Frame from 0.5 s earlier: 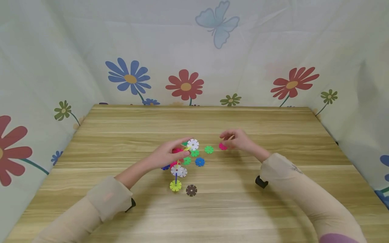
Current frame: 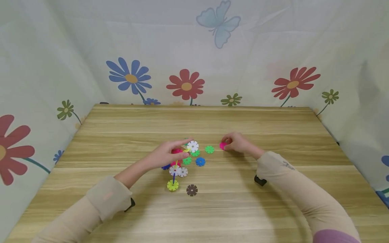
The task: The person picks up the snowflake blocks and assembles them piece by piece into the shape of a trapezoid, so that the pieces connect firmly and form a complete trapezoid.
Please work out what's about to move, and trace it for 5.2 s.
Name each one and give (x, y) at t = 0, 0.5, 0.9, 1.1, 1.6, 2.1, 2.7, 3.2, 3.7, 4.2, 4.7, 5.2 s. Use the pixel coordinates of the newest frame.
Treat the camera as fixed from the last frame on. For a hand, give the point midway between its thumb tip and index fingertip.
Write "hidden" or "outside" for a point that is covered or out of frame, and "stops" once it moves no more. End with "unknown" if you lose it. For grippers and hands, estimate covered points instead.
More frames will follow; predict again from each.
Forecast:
multicolored snowflake block chain: (177, 155) (177, 156) (178, 156) (179, 156) (183, 158) (191, 160) (192, 162) (181, 157) (172, 150) stops
white snowflake block: (193, 146) (193, 147) (194, 148) (196, 150) (200, 153) (202, 155) (203, 157) (198, 150) (186, 143) (182, 144) (182, 146) (183, 147)
pink snowflake block: (224, 146) (225, 146) (222, 144) (218, 146) (212, 149) (211, 154) (208, 157) (205, 148) (193, 141) (189, 141) (189, 143) (191, 145)
brown snowflake block: (192, 190) (192, 190) (192, 190) (192, 190) (192, 190) (192, 190) (192, 190) (192, 190) (192, 190) (192, 190) (192, 190) (201, 182)
left hand: (188, 146) (188, 147) (189, 150) (191, 152) (195, 156) (196, 158) (197, 160) (193, 153) (182, 145) (178, 145) (178, 147) (180, 148)
right hand: (217, 145) (220, 145) (217, 142) (212, 144) (206, 147) (205, 150) (204, 153) (203, 143) (199, 159) (189, 182) (187, 188) (197, 178)

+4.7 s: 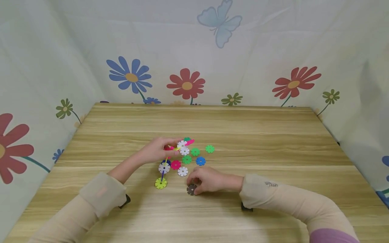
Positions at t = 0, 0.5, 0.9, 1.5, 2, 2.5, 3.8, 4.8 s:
multicolored snowflake block chain: (168, 150) (170, 151) (172, 154) (174, 155) (175, 156) (176, 156) (177, 158) (188, 168)
white snowflake block: (182, 145) (184, 146) (187, 150) (191, 152) (192, 154) (193, 155) (194, 156) (196, 153)
pink snowflake block: (190, 142) (192, 144) (195, 148) (199, 151) (200, 153) (201, 154) (202, 154) (201, 145)
brown snowflake block: (192, 189) (201, 181) (209, 156) (210, 148) (210, 150) (210, 151) (210, 151) (205, 138)
left hand: (179, 146) (181, 148) (183, 151) (185, 153) (187, 154) (187, 154) (188, 156) (194, 150)
right hand: (187, 188) (197, 178) (205, 154) (207, 146) (206, 147) (206, 149) (207, 149) (203, 134)

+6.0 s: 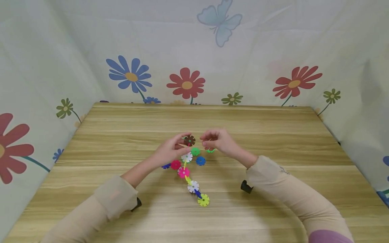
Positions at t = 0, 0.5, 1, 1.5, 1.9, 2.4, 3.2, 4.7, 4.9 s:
multicolored snowflake block chain: (184, 173) (180, 171) (181, 172) (185, 174) (190, 176) (191, 176) (195, 176) (204, 177) (202, 176)
white snowflake block: (187, 157) (179, 155) (179, 157) (183, 158) (187, 160) (189, 160) (191, 160) (195, 164) (193, 164)
pink snowflake block: hidden hidden hidden (182, 150) (186, 152) (187, 152) hidden (192, 158) (188, 157)
brown snowflake block: (190, 140) (179, 140) (178, 141) (180, 143) (184, 144) (185, 144) (187, 144) (185, 149) (183, 149)
light blue snowflake block: (201, 161) (201, 161) (200, 161) (202, 158) (197, 148) (195, 148) (193, 148) (194, 152) (192, 153)
left hand: (188, 140) (178, 139) (178, 141) (180, 143) (184, 144) (185, 143) (186, 143) (188, 149) (186, 150)
right hand: (198, 141) (198, 155) (197, 160) (199, 156) (195, 149) (194, 149) (192, 149) (191, 152) (196, 149)

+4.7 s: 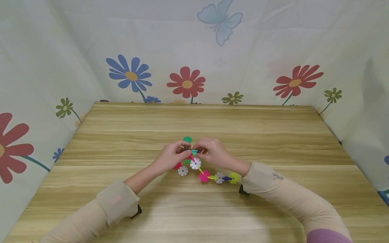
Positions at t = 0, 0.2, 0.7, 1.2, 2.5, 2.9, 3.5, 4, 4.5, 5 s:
multicolored snowflake block chain: (204, 176) (202, 176) (201, 175) (201, 175) (202, 170) (201, 170) (202, 169) (205, 169) (209, 171) (207, 168)
pink snowflake block: (192, 157) (189, 157) (188, 157) (188, 158) (190, 156) (190, 157) (190, 157) (192, 160) (195, 165) hidden
brown snowflake block: (185, 148) (183, 149) (182, 149) (182, 149) (183, 148) (183, 148) (183, 148) (184, 153) (185, 158) (183, 156)
light green snowflake block: hidden (210, 148) (210, 148) (210, 148) (203, 149) (203, 149) (203, 149) (203, 150) (203, 156) (200, 154)
left hand: (188, 148) (186, 149) (185, 150) (184, 150) (187, 149) (186, 149) (187, 149) (191, 152) (193, 158) (193, 155)
right hand: (191, 152) (197, 149) (206, 145) (206, 148) (202, 149) (201, 149) (201, 149) (201, 150) (201, 156) (198, 154)

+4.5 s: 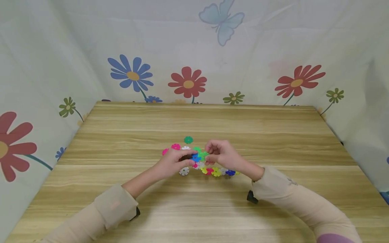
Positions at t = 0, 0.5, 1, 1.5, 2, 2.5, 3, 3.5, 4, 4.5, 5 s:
multicolored snowflake block chain: (209, 171) (207, 168) (204, 174) (193, 174) (187, 172) (185, 171) (183, 171) (184, 166) (186, 161) (190, 159) (192, 160)
white snowflake block: (200, 165) (199, 163) (195, 169) (183, 168) (177, 165) (174, 163) (173, 163) (173, 159) hidden hidden hidden
brown snowflake block: (186, 157) (184, 156) (181, 159) (169, 157) (163, 154) (160, 153) (159, 152) (160, 149) (164, 148) (168, 149) (171, 151)
light blue snowflake block: (196, 158) (193, 156) (189, 160) (178, 159) (172, 156) (169, 155) (168, 154) (170, 150) (173, 148) (177, 149) (179, 150)
light green snowflake block: (204, 156) (201, 153) (198, 160) (187, 159) (180, 157) (177, 155) (176, 154) (177, 150) (181, 147) (185, 149) (187, 150)
white snowflake block: (185, 148) (185, 148) (185, 148) (185, 148) (185, 148) (185, 150) (190, 150) (198, 146) (197, 144) (196, 147) (196, 149)
light green snowflake block: (196, 150) (196, 150) (196, 150) (196, 150) (196, 150) (196, 150) (200, 154) (204, 154) stops
left hand: (194, 158) (194, 155) (191, 161) (180, 159) (174, 157) (171, 155) (170, 153) (171, 150) (174, 147) (178, 149) (180, 150)
right hand: (201, 156) (199, 154) (198, 159) (200, 148) (189, 144) (181, 148) (187, 150) (195, 144) (193, 141) (192, 144) (192, 146)

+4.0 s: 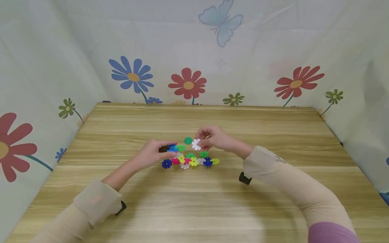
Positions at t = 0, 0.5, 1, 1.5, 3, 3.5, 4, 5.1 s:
multicolored snowflake block chain: (187, 161) (190, 160) (192, 161) (194, 163) (167, 137) (167, 137) (166, 138) (174, 144)
brown snowflake block: (164, 148) (168, 150) (171, 152) (174, 152) (143, 128) (143, 128) (143, 129) (153, 132)
light blue snowflake block: (173, 148) (177, 149) (179, 151) (182, 151) (150, 126) (151, 127) (151, 127) (161, 131)
light green snowflake block: (181, 148) (185, 149) (187, 151) (190, 151) (156, 124) (157, 125) (158, 126) (167, 132)
white snowflake block: (197, 144) (196, 148) (197, 149) (197, 150) (164, 122) (164, 123) (166, 125) (176, 132)
dark green snowflake block: (188, 140) (188, 140) (188, 140) (188, 140) (188, 140) (188, 140) (191, 143) (192, 133)
left hand: (174, 148) (178, 149) (180, 151) (183, 151) (151, 124) (152, 126) (153, 126) (162, 132)
right hand: (193, 142) (192, 145) (192, 147) (194, 147) (188, 140) (184, 140) (188, 143) (190, 133)

